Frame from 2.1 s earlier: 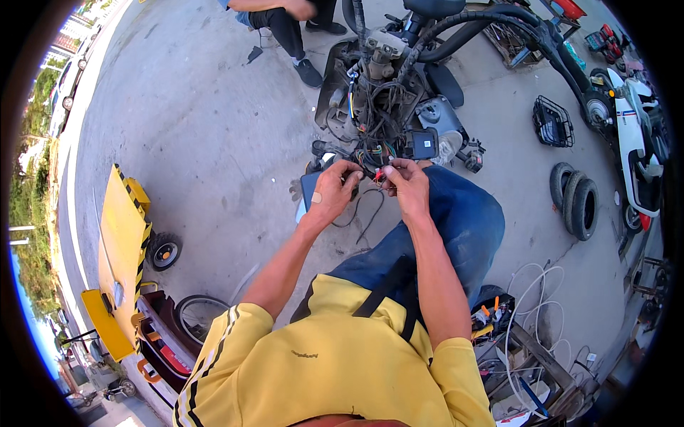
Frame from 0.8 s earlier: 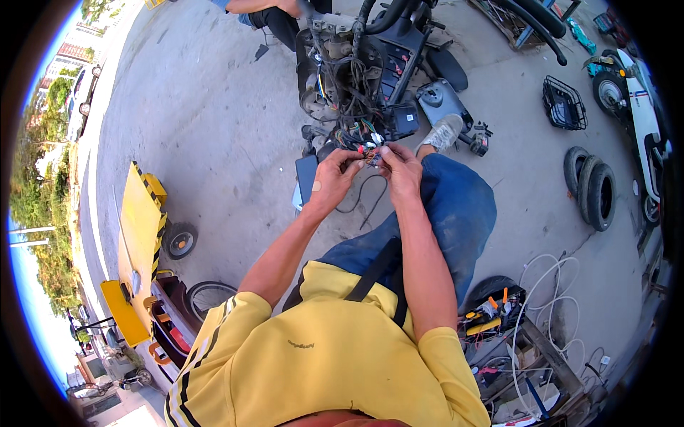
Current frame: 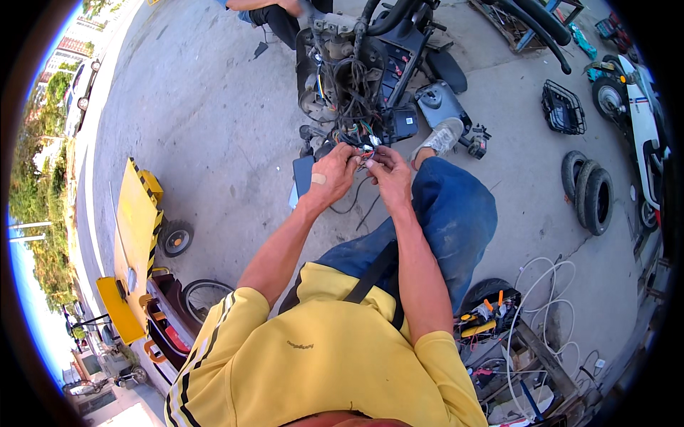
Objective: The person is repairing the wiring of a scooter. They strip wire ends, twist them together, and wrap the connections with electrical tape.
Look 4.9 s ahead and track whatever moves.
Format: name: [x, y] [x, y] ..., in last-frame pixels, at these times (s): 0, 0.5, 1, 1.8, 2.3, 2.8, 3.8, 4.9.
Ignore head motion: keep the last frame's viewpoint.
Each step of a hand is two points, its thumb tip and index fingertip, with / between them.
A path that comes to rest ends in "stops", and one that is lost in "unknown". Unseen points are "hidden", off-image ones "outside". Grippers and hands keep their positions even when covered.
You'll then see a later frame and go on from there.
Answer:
bundle of colored scooter wires: [366, 154] [365, 158] [366, 154] [349, 147] stops
yellow multimeter: [478, 329] [478, 329] [478, 329] [478, 329] [478, 329] [478, 329] [488, 331] [505, 319]
left hand: [356, 158]/[354, 157] [360, 176]/[352, 172] [364, 176]/[361, 173] [460, 261]/[482, 227] [440, 253]/[448, 243] [433, 224]/[434, 215] [424, 219]/[423, 213] [429, 223]/[428, 219]
right hand: [371, 161]/[375, 149] [375, 159]/[379, 150] [376, 156]/[380, 145] [481, 267]/[468, 225] [470, 343]/[472, 338] [457, 322]/[460, 324] [478, 319]/[492, 330] [475, 295]/[497, 301]

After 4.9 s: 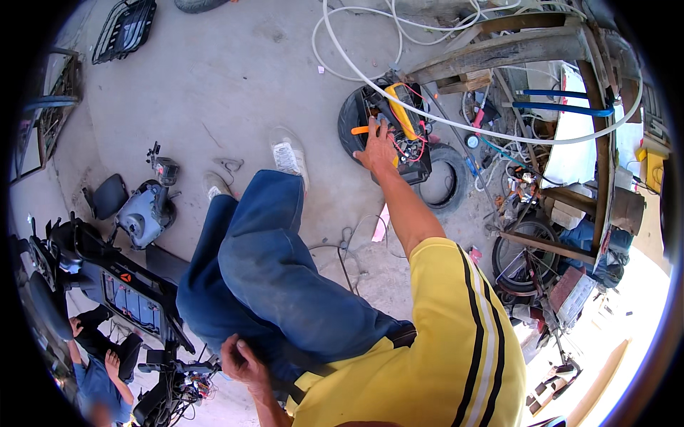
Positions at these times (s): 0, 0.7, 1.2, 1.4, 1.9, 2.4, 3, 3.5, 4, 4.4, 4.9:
roll of black electrical tape: hidden hidden hidden hidden hidden hidden hidden hidden hidden [371, 145] [253, 400]
orange-handled wire stripper: [369, 130] [409, 164] [401, 150] [396, 148] [420, 149] [420, 149] [420, 149] hidden hidden hidden hidden
clear plastic bag: hidden [395, 159] [386, 153] [386, 153] [397, 145] [388, 144] [394, 154] [391, 175] stops
left hand: [237, 341]/[235, 337] [237, 339]/[233, 333] [237, 337]/[233, 332] [237, 339]/[234, 333] [240, 339]/[239, 334] [240, 343]/[237, 338] [240, 338]/[238, 332] [238, 339]/[236, 334] [253, 331]/[249, 327] [257, 327]/[248, 322] [279, 397]/[259, 415]
right hand: [359, 155]/[373, 118] [411, 160]/[414, 153] [400, 158]/[415, 145] [390, 162]/[394, 145] [393, 162]/[394, 159] [387, 168]/[382, 162] [396, 161]/[391, 150] [396, 147]/[406, 130] [397, 155]/[402, 142] [368, 154]/[377, 143] [262, 404]/[252, 382]

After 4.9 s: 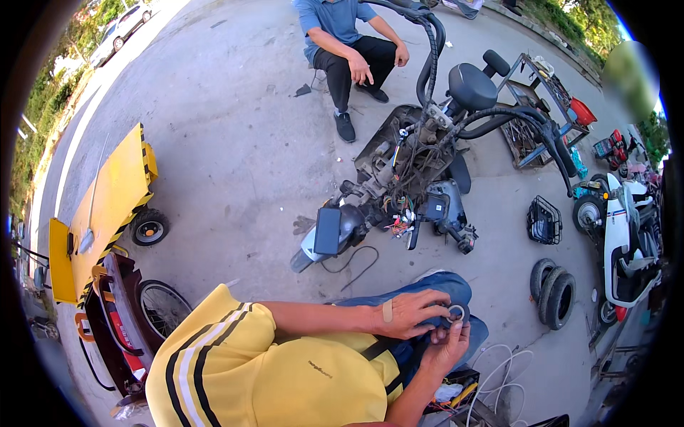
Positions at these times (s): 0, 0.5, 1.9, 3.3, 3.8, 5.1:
roll of black electrical tape: [455, 314] [431, 307] [383, 280] [404, 292] [424, 331] [394, 337]
left hand: [429, 327]/[447, 314] [412, 316]/[416, 306] [373, 291]/[369, 280] [388, 307]/[397, 297] [381, 349]/[394, 344] [380, 230]/[380, 226]
right hand: [459, 322]/[458, 316] [422, 322]/[431, 303] [381, 290]/[389, 282] [400, 306]/[409, 299] [432, 336]/[425, 334] [395, 238]/[395, 231]

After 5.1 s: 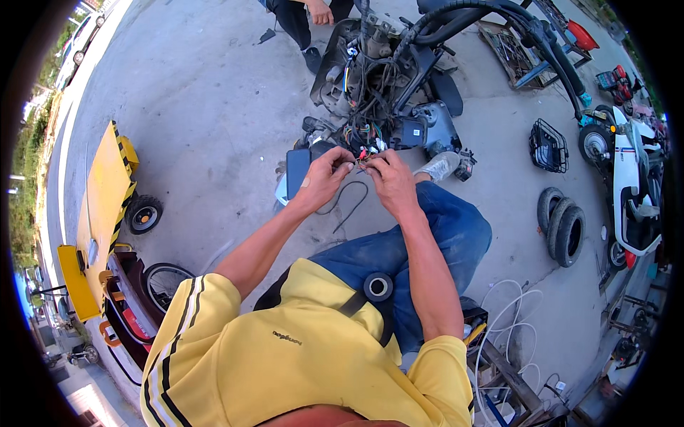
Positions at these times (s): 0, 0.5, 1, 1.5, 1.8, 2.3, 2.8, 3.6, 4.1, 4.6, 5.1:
left hand: [350, 165]/[351, 161] [365, 161]/[367, 159] [365, 164]/[369, 164] [367, 164]/[369, 166] [368, 166]/[373, 161] [365, 171]/[374, 157] [372, 166]/[371, 164] [366, 178]/[367, 169] [368, 169]/[366, 166] [366, 163]/[366, 157] [363, 172]/[360, 167]
right hand: [369, 173]/[368, 165] [382, 169]/[380, 165] [379, 168]/[379, 165] [380, 166]/[379, 164] [380, 167]/[380, 165] [376, 168]/[378, 169] [380, 164]/[381, 167] [380, 167]/[381, 165] stops

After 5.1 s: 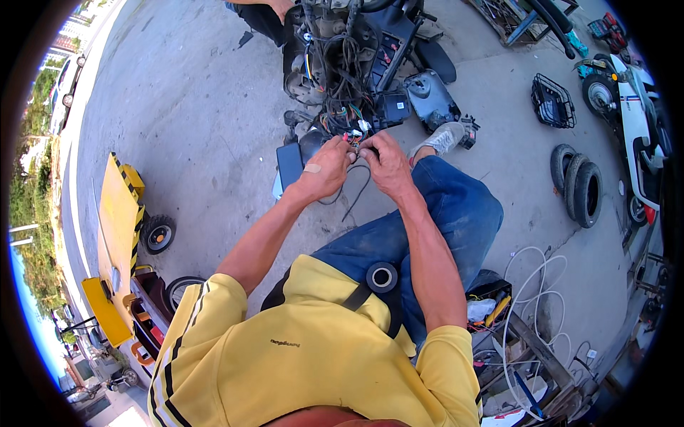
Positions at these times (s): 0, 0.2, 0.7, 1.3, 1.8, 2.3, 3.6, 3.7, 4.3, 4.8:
roll of black electrical tape: [382, 276] [382, 276] [382, 276] [382, 276] [382, 276] [382, 276] [382, 276] [382, 276] [390, 247] [385, 230]
left hand: [351, 157]/[348, 153] [356, 163]/[352, 155] [349, 147]/[351, 144] [352, 154]/[351, 153] [348, 152]/[346, 151] [351, 153]/[348, 150] [348, 173]/[341, 166] [340, 176]/[333, 168] [359, 234]/[361, 225] [368, 242]/[374, 229]
right hand: [363, 152]/[365, 150] [364, 151]/[365, 148] [366, 153]/[365, 149] [365, 153]/[366, 150] [364, 153]/[364, 148] [362, 156]/[363, 151] [392, 176]/[391, 165] [399, 214]/[397, 205] [390, 267]/[398, 255] [380, 249]/[390, 237]

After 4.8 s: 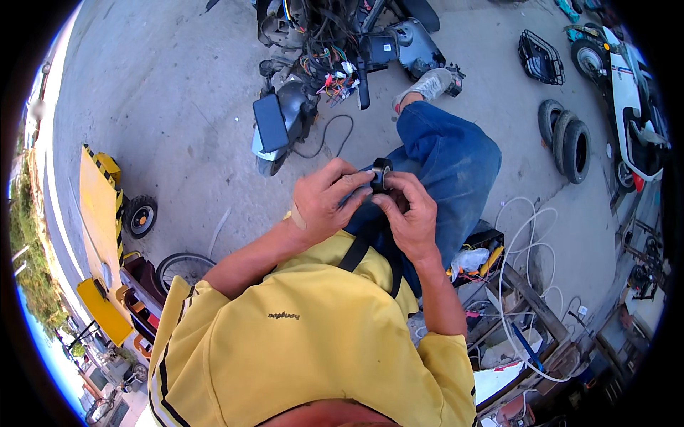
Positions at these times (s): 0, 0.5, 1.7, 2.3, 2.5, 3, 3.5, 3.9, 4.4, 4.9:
roll of black electrical tape: [381, 175] [380, 173] [383, 169] [378, 174] [382, 178] [385, 180] [375, 201] [383, 230] stops
left hand: [363, 190]/[370, 175] [357, 183]/[361, 174] [361, 175]/[364, 166] [353, 201]/[350, 193] [364, 207]/[354, 193] [363, 202]/[371, 187] [363, 219]/[370, 216] [341, 204]/[346, 205] [322, 133]/[323, 132] [324, 120]/[324, 115]
right hand: [376, 197]/[386, 183] [372, 193]/[385, 179] [380, 189]/[388, 174] [378, 190]/[388, 178] [381, 192]/[388, 182] [384, 198]/[392, 187] [378, 218]/[383, 208] [383, 249]/[389, 240] [392, 176]/[397, 169] [365, 87]/[362, 78]

